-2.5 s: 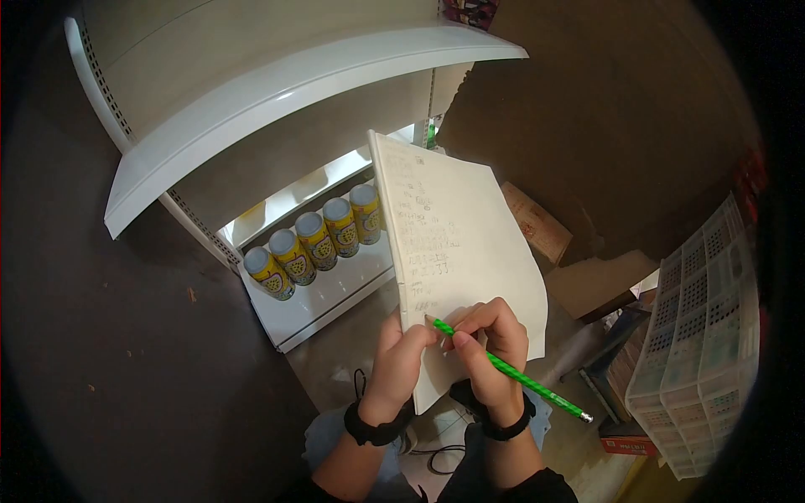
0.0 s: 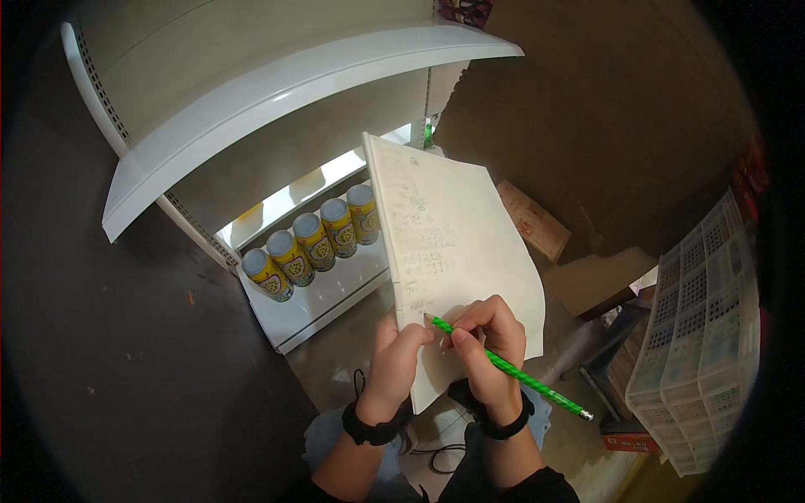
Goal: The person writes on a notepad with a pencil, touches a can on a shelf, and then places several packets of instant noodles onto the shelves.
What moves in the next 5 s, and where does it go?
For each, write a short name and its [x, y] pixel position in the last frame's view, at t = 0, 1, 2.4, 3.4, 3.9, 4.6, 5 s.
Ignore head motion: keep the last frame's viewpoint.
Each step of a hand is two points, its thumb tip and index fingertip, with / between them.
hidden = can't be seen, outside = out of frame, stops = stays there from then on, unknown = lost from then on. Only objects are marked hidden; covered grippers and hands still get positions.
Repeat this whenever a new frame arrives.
white notepad: [453, 258] [451, 257] [446, 255] [518, 248] [552, 226] [525, 228] [528, 235]
green pencil: hidden [508, 356] [524, 364] [595, 314] [525, 261] [516, 224] [526, 224]
left hand: [426, 331]/[434, 301] [430, 330]/[442, 301] [431, 330]/[438, 298] [536, 359]/[544, 306] [489, 335]/[490, 309] [482, 351]/[484, 339] [460, 300]/[462, 293]

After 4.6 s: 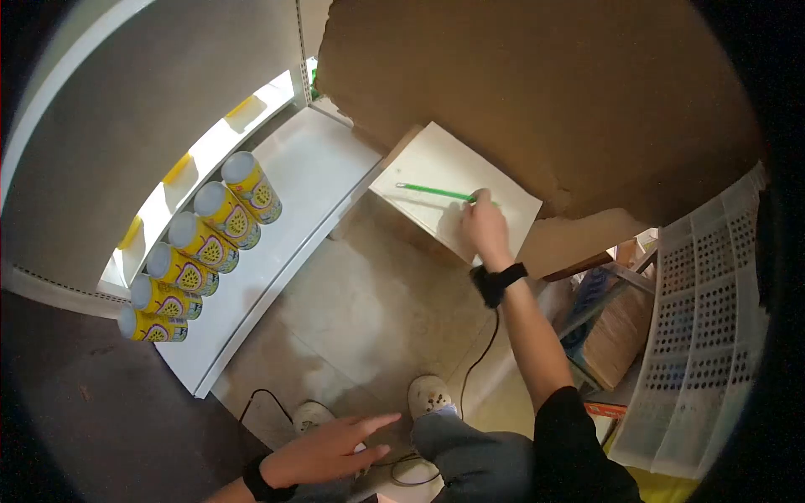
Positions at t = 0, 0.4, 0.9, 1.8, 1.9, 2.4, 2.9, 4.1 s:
green pencil: [436, 191] [453, 187] [450, 216] stops
left hand: [384, 451]/[391, 417] [334, 386]/[342, 358] [105, 439]/[127, 402] unknown
right hand: [468, 206]/[479, 203] [480, 203]/[489, 188] [473, 251]/[483, 221] [665, 496]/[654, 471] unknown

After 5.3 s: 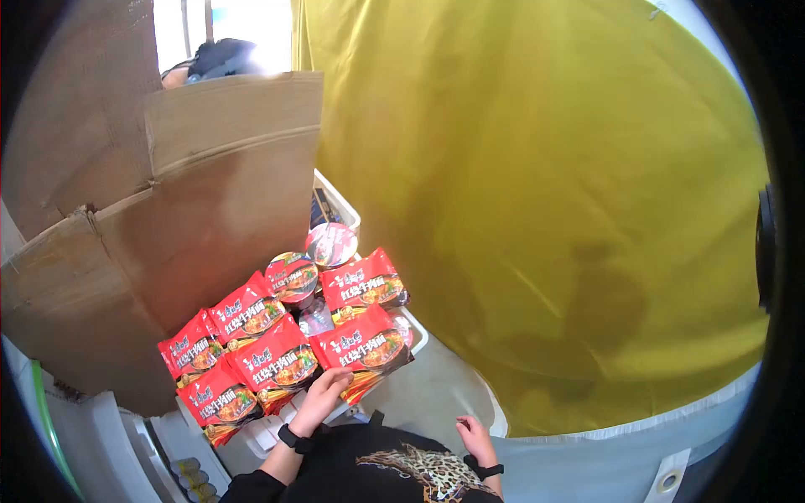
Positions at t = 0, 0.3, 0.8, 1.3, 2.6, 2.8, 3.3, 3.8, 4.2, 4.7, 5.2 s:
red instant noodle packet: [362, 346] [362, 346] [358, 345] [375, 348] outside outside outside outside outside outside outside
left hand: [345, 380]/[350, 372] [325, 388]/[329, 380] [333, 393]/[323, 384] [365, 387]/[361, 383] outside outside outside outside outside outside outside
right hand: [459, 425]/[460, 419] [437, 400]/[437, 395] [406, 340]/[408, 339] [421, 329]/[426, 329] outside outside outside outside outside outside outside

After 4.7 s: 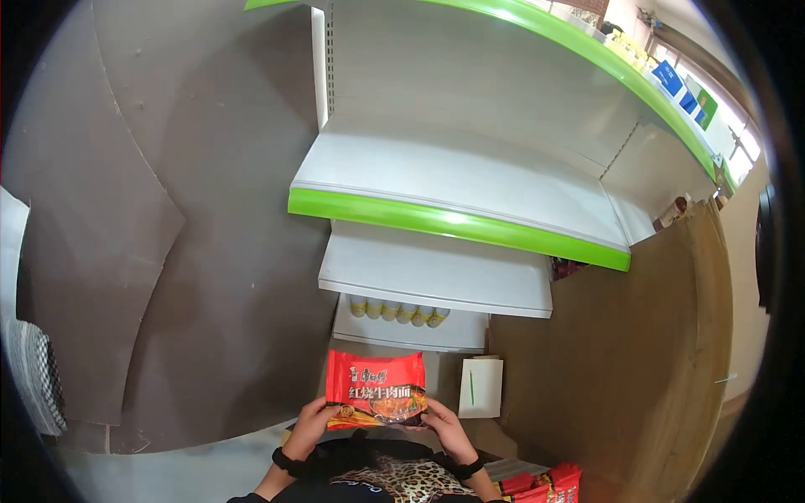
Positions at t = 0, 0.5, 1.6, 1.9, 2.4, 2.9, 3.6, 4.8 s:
red instant noodle packet: [376, 390] [362, 371] [349, 280] [349, 271] stops
left hand: [338, 407]/[342, 401] [325, 399]/[333, 386] [327, 282]/[329, 281] [321, 303]/[324, 305] [319, 353]/[321, 359] [342, 365]/[341, 367] [363, 392]/[360, 395] outside
right hand: [425, 413]/[418, 399] [407, 402]/[400, 382] [375, 294]/[373, 290] [373, 300]/[377, 296] [403, 425]/[398, 429] [399, 485]/[391, 484] outside outside

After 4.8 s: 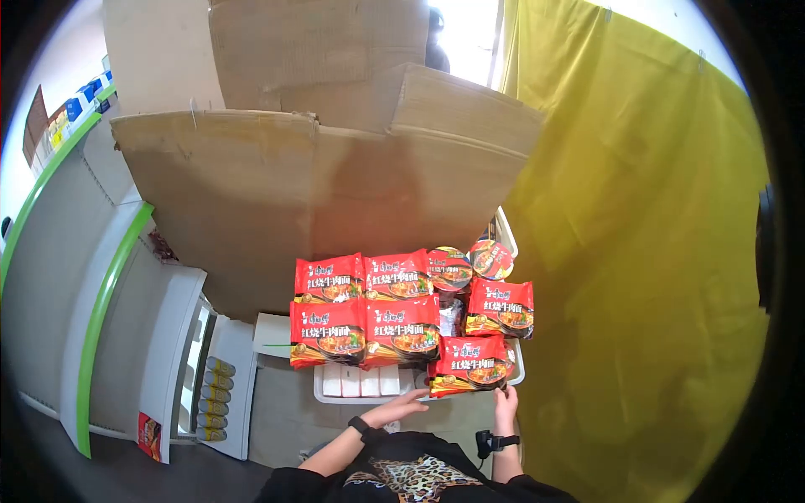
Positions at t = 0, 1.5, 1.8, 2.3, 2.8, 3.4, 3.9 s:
red instant noodle packet: [473, 360] [317, 411] [256, 412] [194, 425] [176, 425] [161, 408] [170, 400]
left hand: [426, 407]/[428, 392] [281, 438]/[289, 430] [225, 447]/[232, 438] [167, 448]/[178, 444] [161, 448]/[170, 443] [156, 424]/[160, 421] [151, 419]/[152, 416]
right hand: [499, 389]/[500, 385] [366, 417]/[352, 413] [296, 412]/[282, 407] [213, 428]/[204, 423] [178, 415]/[174, 409] [160, 392]/[158, 391] [183, 389]/[182, 390]

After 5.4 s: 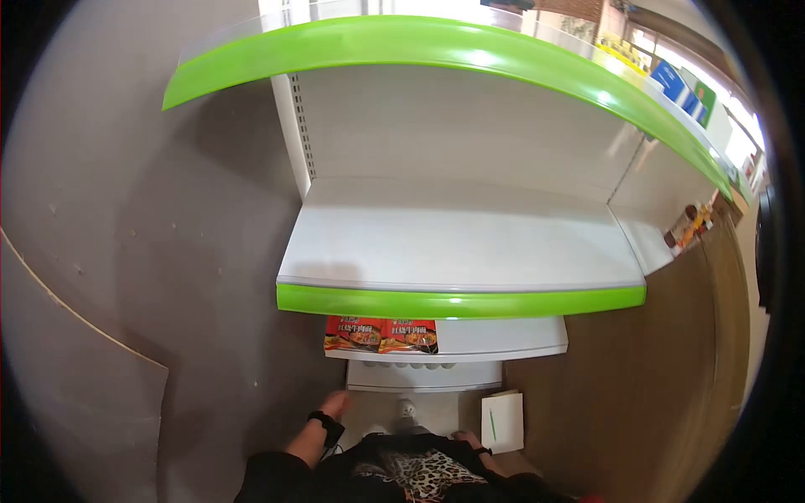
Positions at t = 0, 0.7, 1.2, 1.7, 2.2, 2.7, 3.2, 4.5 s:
red instant noodle packet: outside outside outside outside outside outside outside [423, 483]
left hand: [345, 391]/[348, 394] [348, 441]/[350, 441] [367, 448]/[368, 448] [424, 490]/[420, 488] outside outside outside [391, 484]/[399, 482]
right hand: [451, 437]/[451, 436] outside outside outside outside unknown

